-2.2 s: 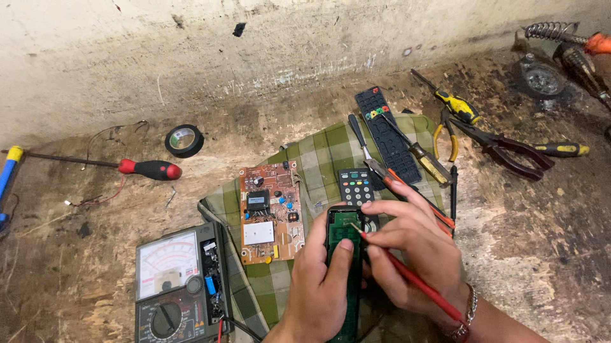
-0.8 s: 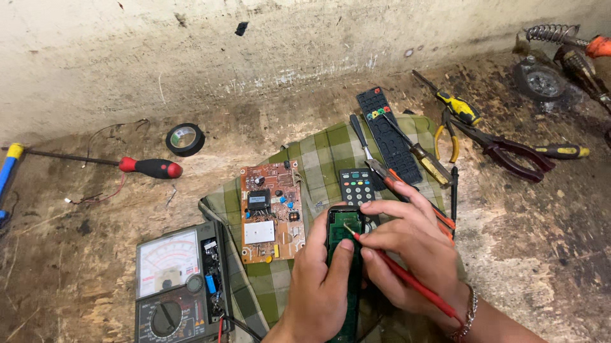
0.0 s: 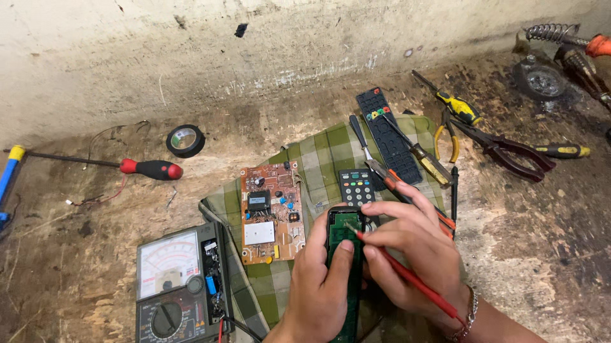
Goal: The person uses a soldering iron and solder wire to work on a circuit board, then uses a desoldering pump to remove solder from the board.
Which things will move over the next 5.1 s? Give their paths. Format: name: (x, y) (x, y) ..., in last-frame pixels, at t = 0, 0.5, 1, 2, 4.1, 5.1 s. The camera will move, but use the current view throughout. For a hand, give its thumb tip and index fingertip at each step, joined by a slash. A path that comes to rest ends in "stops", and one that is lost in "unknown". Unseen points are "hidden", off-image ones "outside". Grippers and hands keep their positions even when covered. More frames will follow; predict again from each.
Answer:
opened remote with green circuit board: (347, 275) (346, 275) (346, 276) (333, 287) (333, 265) (333, 261)
red multimeter probe: (403, 272) (402, 272) (409, 279) (398, 219) (388, 199) (388, 199)
orange-handled soldering iron: (600, 46) (600, 46) (600, 46) (600, 46) hidden (463, 195)
left hand: (344, 240)/(347, 211) (345, 240)/(345, 210) (345, 242)/(344, 211) (333, 229)/(341, 238) (319, 226)/(331, 203) (313, 221)/(330, 207)
right hand: (367, 246)/(362, 245) (367, 247)/(362, 246) (377, 254)/(370, 255) (372, 205)/(368, 191) unknown

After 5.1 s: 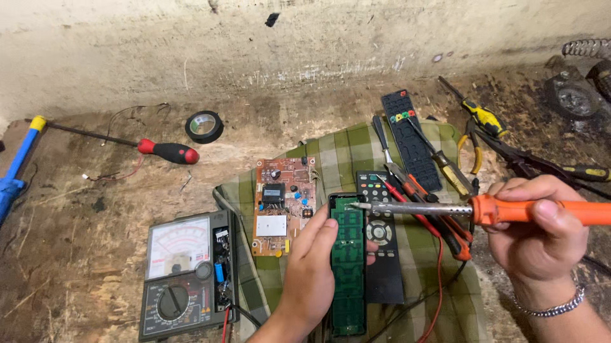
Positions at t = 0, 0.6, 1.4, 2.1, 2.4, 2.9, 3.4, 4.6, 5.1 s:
left hand: (333, 221)/(349, 208) (336, 221)/(355, 209) (337, 222)/(358, 213) stops

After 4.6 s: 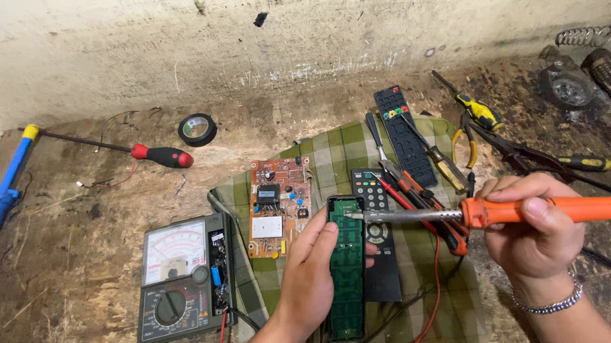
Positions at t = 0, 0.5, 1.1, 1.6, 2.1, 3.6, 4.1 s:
opened remote with green circuit board: (347, 267) (346, 267) (347, 267) (348, 267) (348, 269) (313, 252) (271, 239)
orange-handled soldering iron: (487, 212) (488, 210) (491, 211) (490, 213) (488, 215) outside outside
orange and black side cutters: (426, 203) (426, 203) (426, 203) (426, 203) (426, 203) (426, 203) (418, 189)
left hand: (335, 224)/(357, 210) (334, 224)/(356, 212) (335, 224)/(357, 212) (336, 225)/(359, 212) (337, 226)/(358, 212) (348, 268)/(330, 204) (326, 242)/(319, 190)
right hand: (531, 206)/(503, 202) (532, 207)/(502, 200) (534, 207)/(507, 200) (535, 207)/(507, 200) (531, 208)/(505, 201) (463, 149)/(457, 140) (396, 183)/(396, 158)

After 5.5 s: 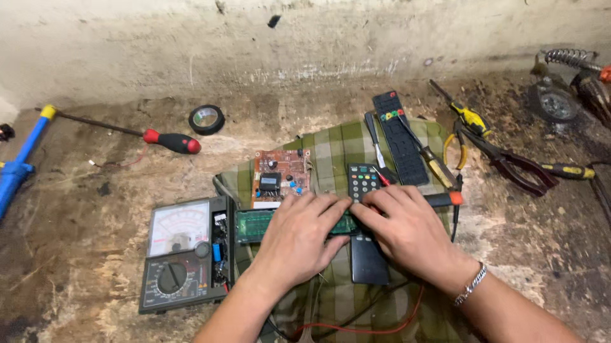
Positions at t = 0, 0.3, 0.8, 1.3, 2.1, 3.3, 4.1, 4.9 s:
orange and black side cutters: (425, 201) (430, 201) (429, 204) (446, 221) (445, 218) stops
left hand: (347, 237)/(347, 199) (343, 234)/(347, 199) (344, 237)/(349, 200) (346, 239)/(351, 199) (350, 240)/(351, 185) stops
right hand: (367, 219)/(356, 208) (368, 218)/(360, 214) (367, 219)/(359, 215) (367, 218)/(362, 209) (361, 218)/(366, 215) (363, 217)/(368, 215) (366, 220)/(372, 220) (366, 219)/(373, 221)

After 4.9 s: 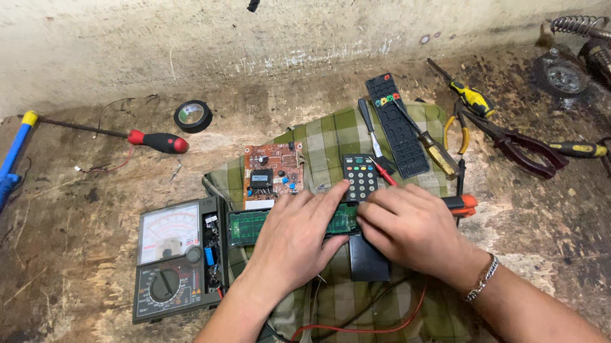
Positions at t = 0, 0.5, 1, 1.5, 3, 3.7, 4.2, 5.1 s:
left hand: (346, 239)/(345, 181) (347, 240)/(346, 182) (346, 240)/(345, 182) (347, 240)/(346, 182) (347, 240)/(346, 183) (347, 240)/(348, 190) (347, 241)/(348, 198) (348, 240)/(350, 199)
right hand: (360, 215)/(367, 217) (362, 214)/(367, 213) (363, 216)/(370, 213) (362, 219)/(373, 219) (362, 222)/(372, 223) (362, 223)/(377, 225) (360, 220)/(374, 224) (363, 216)/(374, 220)

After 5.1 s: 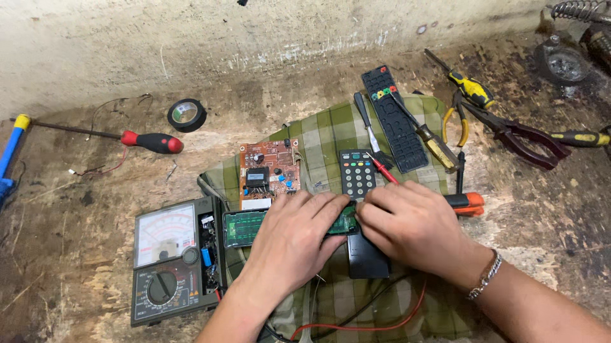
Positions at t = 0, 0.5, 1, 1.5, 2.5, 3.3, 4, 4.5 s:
opened remote with green circuit board: (290, 224) (290, 223) (290, 225) (291, 225) (291, 226) (281, 219) (342, 263) (342, 264)
orange and black side cutters: (447, 202) (448, 199) (448, 201) (447, 203) (456, 204) (440, 233) (459, 206) (457, 212)
left hand: (345, 239)/(346, 197) (345, 239)/(346, 197) (346, 240)/(346, 198) (345, 240)/(346, 197) (344, 241)/(345, 198) (325, 224)/(277, 180) (343, 223)/(344, 181) (342, 228)/(347, 184)
right hand: (359, 214)/(371, 218) (358, 216)/(373, 221) (359, 217)/(373, 220) (359, 216)/(375, 220) (363, 217)/(378, 221) (443, 194)/(452, 185) (375, 211)/(365, 204) (369, 213)/(362, 209)

